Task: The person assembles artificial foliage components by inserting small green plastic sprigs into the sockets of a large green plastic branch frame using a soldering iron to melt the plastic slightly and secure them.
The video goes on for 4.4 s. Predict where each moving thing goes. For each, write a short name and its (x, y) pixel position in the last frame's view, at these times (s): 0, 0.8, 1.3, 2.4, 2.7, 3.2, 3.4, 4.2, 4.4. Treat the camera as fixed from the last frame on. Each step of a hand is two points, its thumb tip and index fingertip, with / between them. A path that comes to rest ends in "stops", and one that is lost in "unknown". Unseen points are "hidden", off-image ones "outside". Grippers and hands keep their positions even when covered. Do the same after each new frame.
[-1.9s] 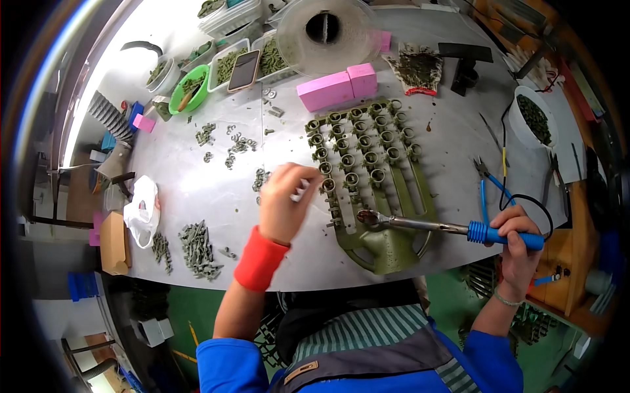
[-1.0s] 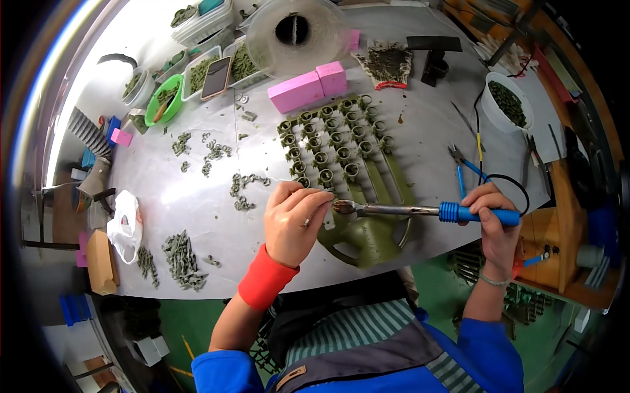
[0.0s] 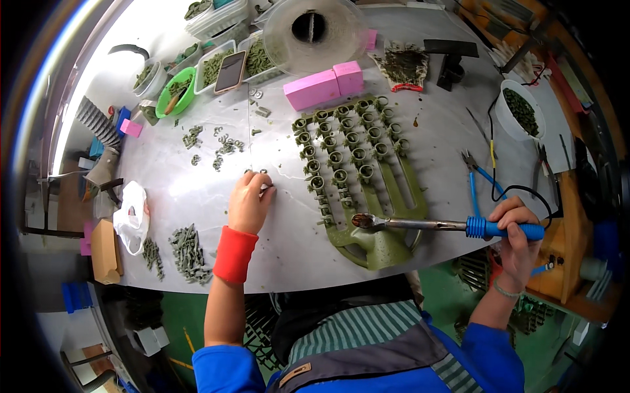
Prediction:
blue-handled soldering iron: (449, 226) (442, 215) (461, 216) (456, 203) (468, 217) (466, 222) (468, 221) (466, 214) (471, 220)
small green ring piece: hidden hidden hidden hidden hidden (254, 178) (280, 184) hidden hidden
left hand: (271, 190)/(271, 182) (347, 214)/(351, 206) (284, 181)/(282, 175) (364, 191)/(368, 182) (342, 178)/(342, 171) (254, 182)/(249, 183) (278, 187)/(277, 181) (366, 200)/(370, 191) (314, 167)/(311, 161)
right hand: (510, 225)/(502, 226) (491, 211)/(485, 209) (520, 217)/(512, 216) (500, 205)/(495, 206) (521, 220)/(515, 220) (524, 225)/(517, 224) (525, 225)/(516, 225) (515, 211)/(509, 215) (528, 219)/(520, 221)

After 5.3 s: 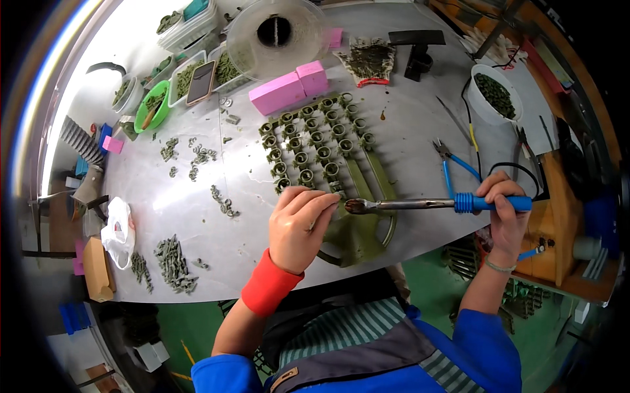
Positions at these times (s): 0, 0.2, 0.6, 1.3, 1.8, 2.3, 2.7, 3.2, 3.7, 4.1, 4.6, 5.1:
blue-handled soldering iron: (440, 204) (434, 201) (455, 198) (463, 202) (458, 205) (443, 202) (426, 186) (442, 205) (442, 202) (434, 194) (448, 207) (446, 210)
small green ring piece: hidden hidden hidden hidden hidden (324, 180) (344, 173) (343, 175) (343, 175) hidden hidden hidden
left hand: (327, 207)/(334, 197) (336, 207)/(342, 197) (334, 209)/(337, 197) (219, 202)/(219, 198) (208, 199)/(209, 193) (314, 186)/(317, 178) (339, 174)/(341, 168) (243, 168)/(242, 164) (247, 191)/(246, 183) (343, 183)/(344, 177) (296, 167)/(296, 158) (227, 204)/(224, 198)
right hand: (497, 197)/(489, 199) (486, 192)/(479, 195) (513, 194)/(505, 196) (527, 205)/(521, 208) (526, 208)/(519, 208) (504, 203)/(495, 205) (476, 186)/(468, 189) (505, 202)/(498, 205) (505, 202)/(496, 202) (487, 193)/(479, 197) (509, 205)/(503, 208) (510, 208)/(504, 209)

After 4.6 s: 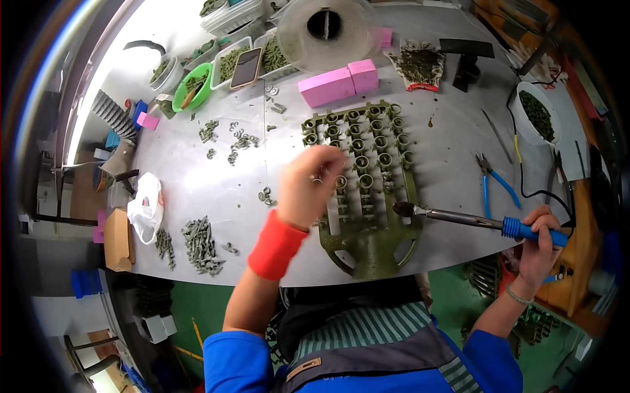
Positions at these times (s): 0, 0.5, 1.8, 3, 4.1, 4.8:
left hand: (340, 165)/(341, 156) (262, 193)/(260, 187) (270, 172)/(268, 177) (388, 204)/(393, 199) (326, 208)/(331, 200) (387, 214)/(394, 209)
right hand: (539, 228)/(534, 230) (540, 231)/(534, 232) (538, 233)/(533, 236) (522, 220)/(515, 223) (542, 237)/(535, 238) (541, 235)/(533, 235)

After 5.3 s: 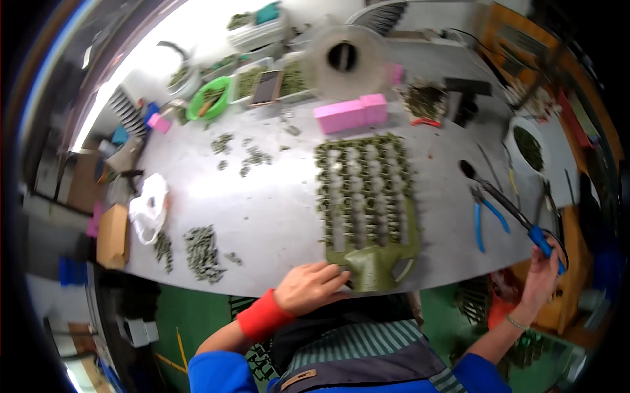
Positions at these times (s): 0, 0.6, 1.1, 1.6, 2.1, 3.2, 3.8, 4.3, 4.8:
blue-handled soldering iron: (515, 212) (504, 187) (502, 182) (506, 175) (504, 181) (508, 191) (505, 183) (499, 178) (498, 178)
large green branch frame: (367, 211) (347, 211) (351, 208) (321, 210) (311, 212) (358, 175) (363, 179) stops
left hand: (342, 294)/(342, 277) (331, 293)/(326, 278) (335, 276)/(331, 248) (303, 277)/(304, 240) (287, 306)/(289, 265) (411, 243)/(396, 218) (311, 186)/(307, 178) (252, 165)/(251, 165) (268, 170)/(266, 167)
right hand: (556, 252)/(549, 243) (549, 221)/(544, 213) (547, 215)/(540, 208) (548, 212)/(545, 197) (546, 213)/(541, 206) (547, 220)/(541, 217) (546, 216)/(541, 209) (545, 210)/(538, 205) (546, 210)/(540, 203)

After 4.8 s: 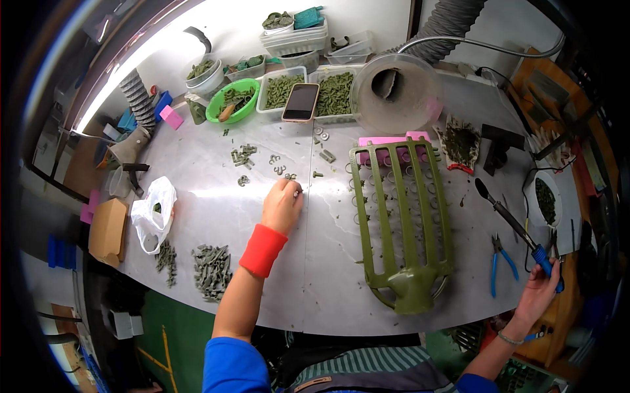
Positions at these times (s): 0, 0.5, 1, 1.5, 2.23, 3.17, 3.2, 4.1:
blue-handled soldering iron: (521, 233) (520, 234) (520, 231) (517, 226) (491, 216) (422, 182) (421, 182) (427, 205)
small green ring piece: hidden hidden hidden hidden (296, 186) (351, 155) stops
left hand: (299, 193)/(296, 190) (300, 210)/(300, 205) (280, 160)/(278, 153) (265, 169)/(271, 162) (294, 193)/(296, 184) (347, 156)/(350, 150) (347, 156)/(351, 150) (279, 172)/(279, 165)
right hand: (556, 267)/(552, 260) (556, 267)/(551, 260) (557, 265)/(553, 258) (557, 260)/(552, 253) (544, 241)/(535, 239) (466, 191)/(456, 192) (465, 190)/(455, 191) (487, 208)/(477, 212)

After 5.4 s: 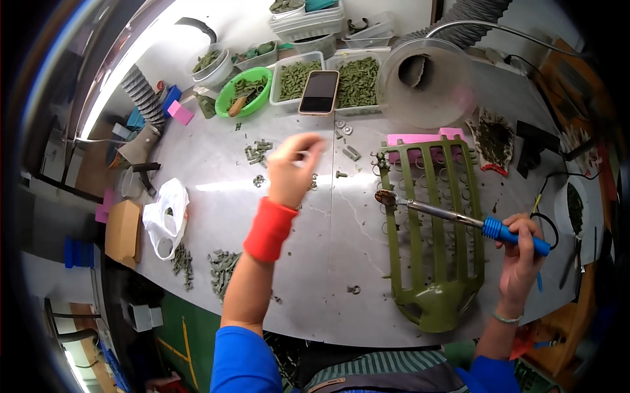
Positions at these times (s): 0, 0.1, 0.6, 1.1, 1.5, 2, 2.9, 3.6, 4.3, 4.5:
blue-handled soldering iron: (463, 220) (461, 224) (464, 226) (468, 208) (471, 221) (461, 232) (463, 235) (470, 236) (467, 214) (475, 229)
small green ring piece: hidden hidden (281, 174) (387, 168) (379, 169) (379, 169) (379, 169) (379, 169) hidden hidden
small green ring piece: (259, 181) (259, 181) (259, 181) (259, 181) (259, 181) (256, 185) (252, 206) (288, 200) (386, 181) (386, 180)
left hand: (323, 149)/(319, 138) (274, 163)/(272, 156) (280, 178)/(280, 172) (376, 171)/(384, 164) (378, 171)/(380, 163) (258, 188)/(254, 183) (256, 200)/(251, 194) (285, 206)/(284, 198) (377, 181)/(383, 175) (378, 180)/(381, 174)
right hand: (523, 228)/(514, 230) (522, 229)/(512, 233) (525, 233)/(514, 236) (517, 218)/(504, 218) (525, 231)/(515, 233) (525, 237)/(515, 242) (528, 240)/(517, 244) (534, 245)/(523, 248) (515, 221)/(504, 222) (527, 237)/(518, 239)

